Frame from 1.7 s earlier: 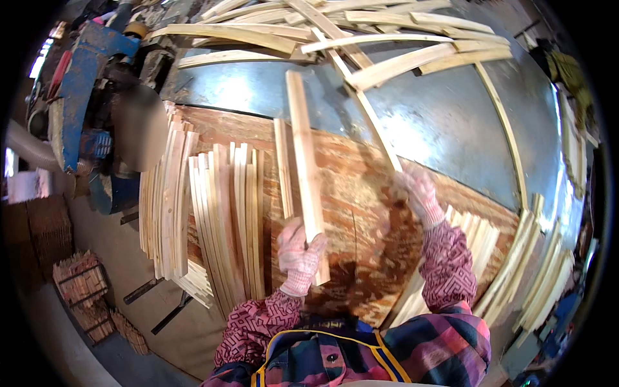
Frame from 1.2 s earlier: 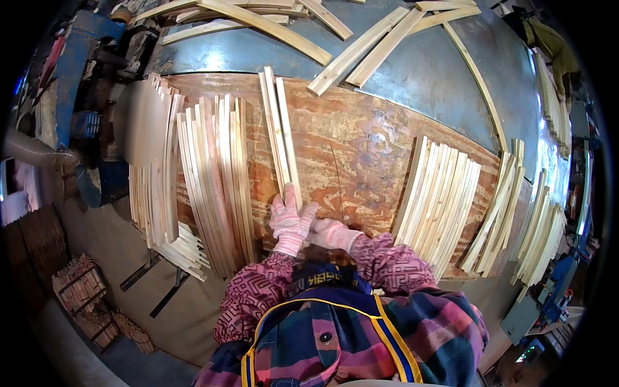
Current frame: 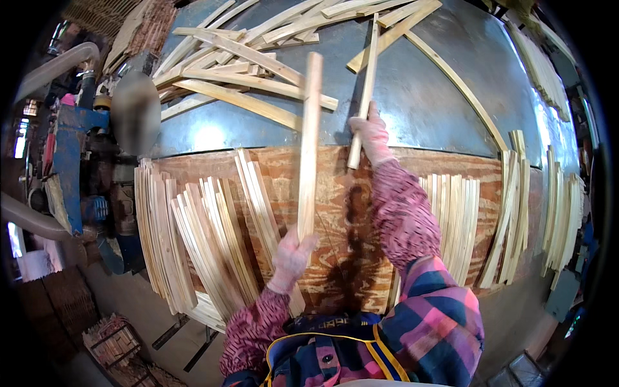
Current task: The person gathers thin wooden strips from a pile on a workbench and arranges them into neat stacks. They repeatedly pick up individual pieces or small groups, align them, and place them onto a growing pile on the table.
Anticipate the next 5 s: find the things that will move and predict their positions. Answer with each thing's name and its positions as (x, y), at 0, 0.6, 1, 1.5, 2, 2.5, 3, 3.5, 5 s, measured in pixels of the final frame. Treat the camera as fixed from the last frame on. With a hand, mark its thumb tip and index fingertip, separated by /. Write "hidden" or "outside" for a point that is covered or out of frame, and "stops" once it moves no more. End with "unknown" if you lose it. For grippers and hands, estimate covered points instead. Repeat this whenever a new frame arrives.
long pale wooden strip: (309, 150) (293, 219) (279, 236) (275, 218) (275, 218) (275, 218) (275, 218) (275, 218) hidden
pale wooden strip: (367, 92) (318, 220) (271, 248) (442, 182) hidden hidden hidden hidden hidden
yellowish wooden strip: (242, 101) (242, 101) (242, 101) (242, 101) (242, 101) (242, 101) (292, 191) (290, 223) (271, 223)
knotty yellowish wooden strip: (261, 85) (261, 85) (261, 85) (261, 85) (277, 101) (230, 101) (300, 211) (303, 253) (287, 181)
long pale wooden strip: hidden hidden hidden hidden (271, 83) (271, 83) (271, 83) (271, 83) (321, 79)
left hand: (315, 235)/(312, 230) (307, 288)/(300, 275) (294, 298)/(299, 285) (344, 281)/(328, 257) (289, 258)/(264, 240) (284, 263)/(265, 245) (287, 257)/(265, 241) (305, 256)/(292, 248) (305, 216)/(308, 213)
right hand: (354, 121)/(368, 106) (332, 261)/(327, 247) (310, 286)/(308, 268) (434, 221)/(456, 191) (358, 128)/(365, 103) (276, 133)/(278, 106) (348, 214)/(336, 221) (318, 274)/(322, 265) (392, 99)/(386, 79)

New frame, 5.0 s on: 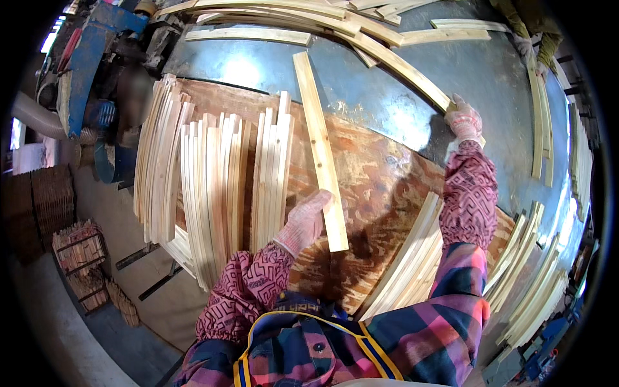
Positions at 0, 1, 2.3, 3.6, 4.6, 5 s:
knotty yellowish wooden strip: (322, 150) (288, 178) hidden hidden hidden hidden
long pale wooden strip: (395, 64) (293, 189) (285, 205) hidden hidden hidden
pale wooden strip: hidden hidden (336, 225) (297, 200) hidden hidden
tan wooden strip: hidden hidden (364, 203) (463, 227) (501, 266) (501, 266)
knotty wooden strip: hidden hidden (258, 163) (258, 163) (292, 163) (340, 203)
tan wooden strip: hidden hidden (337, 109) (337, 109) (399, 186) (350, 203)
left hand: (323, 191)/(326, 189) (306, 221)/(277, 188) (333, 250)/(336, 231) (299, 254)/(283, 231) (290, 237)/(307, 202) (325, 286)/(324, 250)
right hand: (451, 116)/(453, 95) (297, 243)/(294, 223) (332, 270)/(341, 253) (423, 298)/(432, 292) (382, 217)/(380, 207) (325, 252)/(351, 224)

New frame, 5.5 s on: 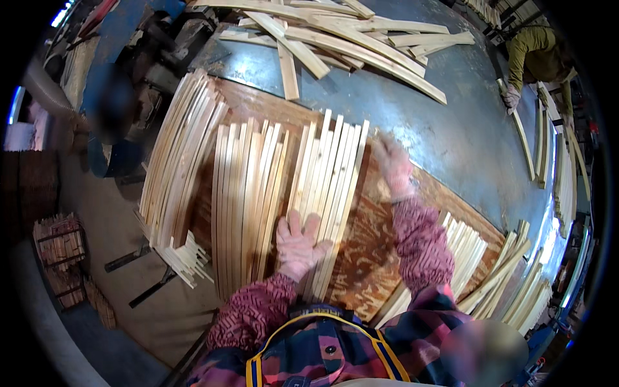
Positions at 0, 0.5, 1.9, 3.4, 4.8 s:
bundle of pale wooden strips: (324, 198) (324, 198) (341, 222) (325, 196) (325, 196)
few pale wooden strips: (358, 53) (316, 56) (376, 238) hidden hidden
pale wooden strip: hidden hidden hidden (230, 237) (173, 256)
left hand: (331, 244)/(312, 219) (332, 249)/(319, 219) (325, 222)/(309, 194) (228, 238)/(230, 219) (166, 246)/(166, 242)
right hand: (373, 147)/(377, 138) (389, 100)/(395, 86) (353, 274)/(357, 267) (336, 257)/(345, 226) (399, 275)/(414, 264)

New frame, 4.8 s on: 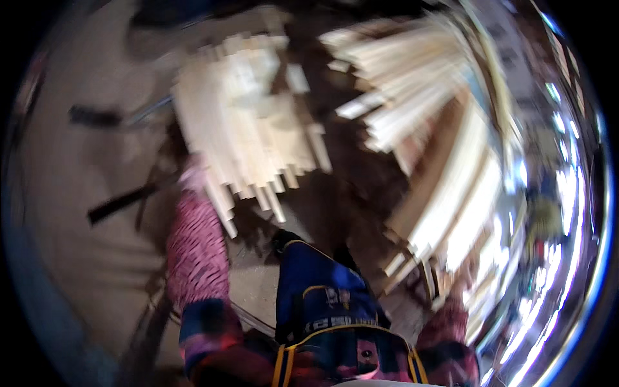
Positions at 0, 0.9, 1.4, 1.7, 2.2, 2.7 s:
bundle of pale wooden strips: (455, 189) (455, 189) (446, 211) (451, 206) (442, 269) (414, 251)
left hand: (210, 155)/(207, 151) (426, 270)/(438, 235) (416, 263)/(431, 231) (425, 245)/(433, 213) (443, 264)/(442, 273) (405, 249)/(391, 242)
right hand: (463, 273)/(469, 269) (447, 249)/(448, 260) (452, 249)/(458, 247) (449, 237)/(464, 242) (457, 296)/(454, 281) (431, 281)/(423, 285)

